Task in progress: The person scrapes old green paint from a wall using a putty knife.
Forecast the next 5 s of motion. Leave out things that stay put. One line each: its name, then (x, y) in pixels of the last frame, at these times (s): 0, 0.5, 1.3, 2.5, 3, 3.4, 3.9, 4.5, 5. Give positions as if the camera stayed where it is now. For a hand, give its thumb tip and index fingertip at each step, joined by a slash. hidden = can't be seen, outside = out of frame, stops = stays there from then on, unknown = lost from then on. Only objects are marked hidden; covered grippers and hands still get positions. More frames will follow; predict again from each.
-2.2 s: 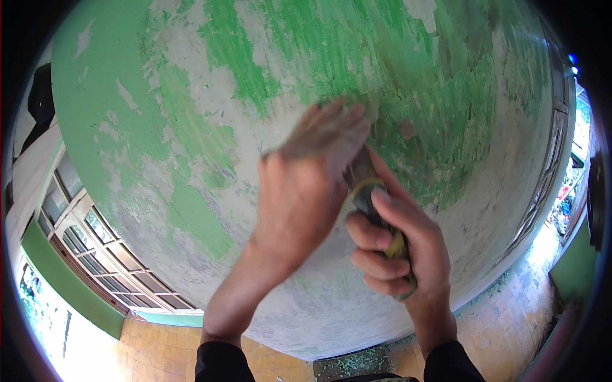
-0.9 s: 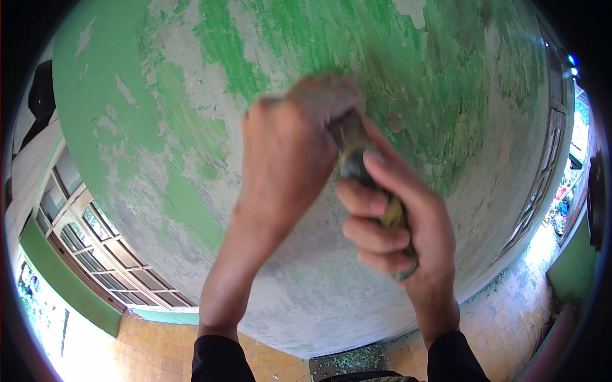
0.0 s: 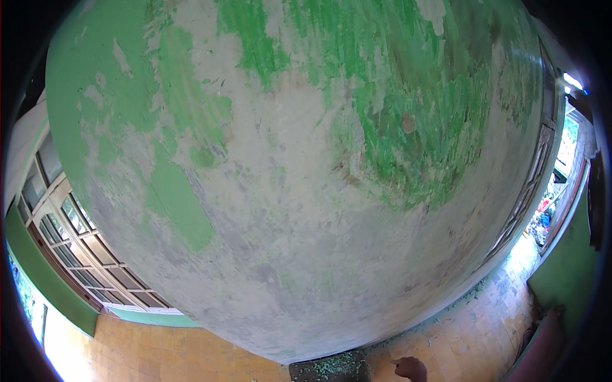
putty knife with black and yellow handle: (400, 364) (416, 190) (397, 81) (379, 24) (395, 91) (384, 49) (389, 112) (389, 104) (387, 101)
left hand: outside/(290, 381) (258, 325)/(255, 310) (264, 318)/(234, 291) (268, 319)/(241, 295) stops
right hand: (390, 367)/(387, 359) (432, 214)/(406, 147) (416, 121)/(379, 75) (419, 76)/(360, 18) (413, 119)/(366, 55) (413, 113)/(350, 48) (408, 152)/(361, 82) (413, 141)/(357, 74) (404, 144)/(366, 88)

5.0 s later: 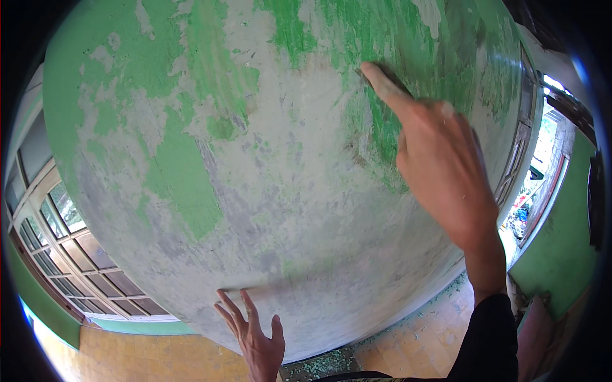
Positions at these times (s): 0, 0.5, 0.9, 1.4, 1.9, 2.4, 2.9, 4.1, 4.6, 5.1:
putty knife with black and yellow handle: (400, 90) (401, 82) (348, 335) (338, 361) (339, 349) (353, 323) (316, 268) (294, 226) (307, 216) (303, 223)
right hand: (414, 128)/(381, 78) (417, 113)/(374, 58) (346, 339)/(320, 321) (344, 371)/(320, 352) (350, 356)/(331, 333) (362, 335)/(341, 306) (329, 297)/(301, 237) (301, 261)/(281, 187) (299, 261)/(304, 179) (298, 262)/(316, 184)

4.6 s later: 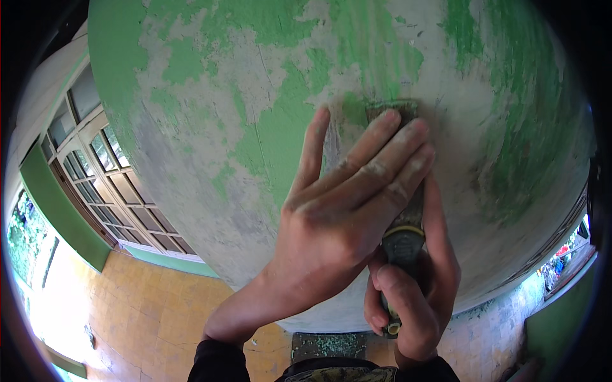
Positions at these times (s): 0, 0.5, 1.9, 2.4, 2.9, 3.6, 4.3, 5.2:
putty knife with black and yellow handle: (403, 230) (396, 236) (379, 282) (360, 317) (379, 319) (372, 339) (414, 263) (381, 237)
left hand: (386, 199)/(419, 160) (384, 197)/(413, 164) (333, 255)/(353, 228) (325, 264)/(328, 270) (350, 275)/(347, 278) (323, 304)/(316, 305) (297, 246)/(323, 229) (333, 196)/(370, 150)
right hand: (383, 278)/(405, 185) (381, 276)/(415, 192) (368, 308)/(378, 250) (357, 337)/(359, 289) (382, 338)/(375, 292) (387, 357)/(367, 316) (420, 296)/(413, 219) (386, 257)/(378, 180)

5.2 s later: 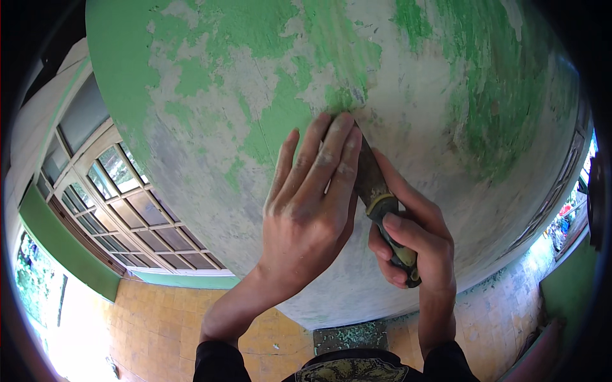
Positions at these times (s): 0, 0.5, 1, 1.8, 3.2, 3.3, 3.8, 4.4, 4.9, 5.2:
putty knife with black and yellow handle: (380, 202) (380, 206) (370, 208) (379, 204) (461, 166) (451, 172) (453, 171) (457, 166) (470, 135) (470, 134)
left hand: (332, 174)/(356, 128) (328, 178)/(358, 129) (326, 175)/(353, 128) (329, 170)/(362, 125) (426, 141)/(447, 99) (427, 142)/(443, 99) (421, 127)/(448, 97) (429, 118)/(453, 91) (436, 96)/(461, 72) (435, 98)/(460, 71)
right hand: (387, 217)/(369, 155) (384, 218)/(370, 158) (372, 223)/(363, 159) (382, 228)/(368, 159) (470, 182)/(449, 123) (463, 185)/(445, 127) (461, 182)/(441, 124) (469, 181)/(444, 121) (483, 159)/(452, 102) (486, 157)/(457, 100)

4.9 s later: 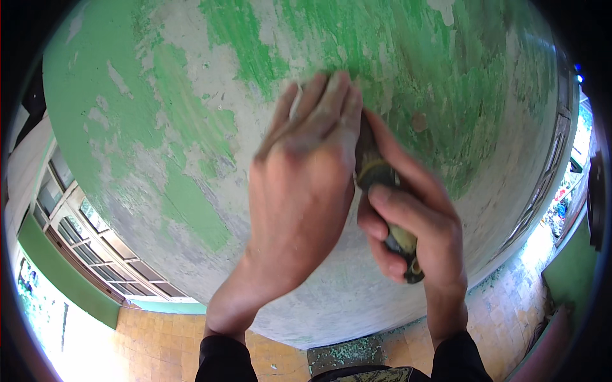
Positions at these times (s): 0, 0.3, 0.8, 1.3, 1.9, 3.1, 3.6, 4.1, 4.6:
putty knife with black and yellow handle: (374, 170) (374, 169) (367, 175) (394, 126) (410, 120) (396, 55) (392, 6) (384, 3) (396, 26)
left hand: (328, 135)/(357, 96) (327, 137)/(357, 95) (324, 136)/(342, 95) (347, 95)/(378, 57) (368, 59)/(384, 42) (355, 39)/outside (259, 214)/(254, 175) (236, 260)/(226, 238) (241, 264)/(232, 243)
right hand: (377, 203)/(359, 133) (384, 199)/(365, 128) (368, 196)/(353, 126) (406, 150)/(385, 93) (418, 109)/(394, 61) (399, 57)/(371, 18) (442, 54)/outside (439, 37)/outside (434, 70)/(384, 13)

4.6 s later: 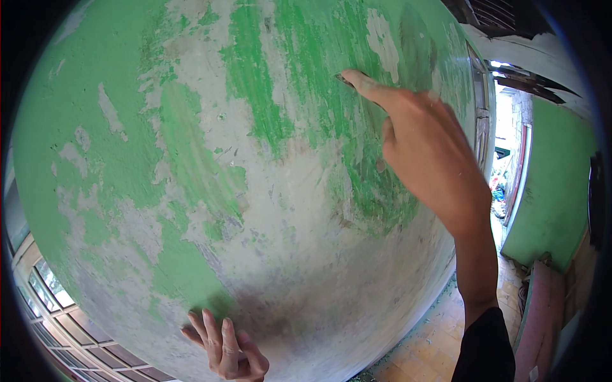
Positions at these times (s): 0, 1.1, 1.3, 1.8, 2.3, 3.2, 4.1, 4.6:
putty knife with black and yellow handle: (368, 86) (360, 72) (356, 103) (363, 88) (361, 49) (369, 79) (368, 44) (358, 38)
left hand: (234, 333)/(222, 313) (237, 342)/(225, 323) (240, 345)/(227, 324) (234, 345)/(224, 323) (235, 341)/(225, 321) (235, 338)/(220, 316) (232, 337)/(215, 313) (243, 337)/(222, 313)
right hand: (397, 118)/(359, 75) (390, 108)/(345, 56) (394, 130)/(353, 78) (397, 125)/(359, 77) (393, 91)/(350, 39) (399, 122)/(367, 78) (389, 57)/(337, 21) (386, 58)/(338, 20)

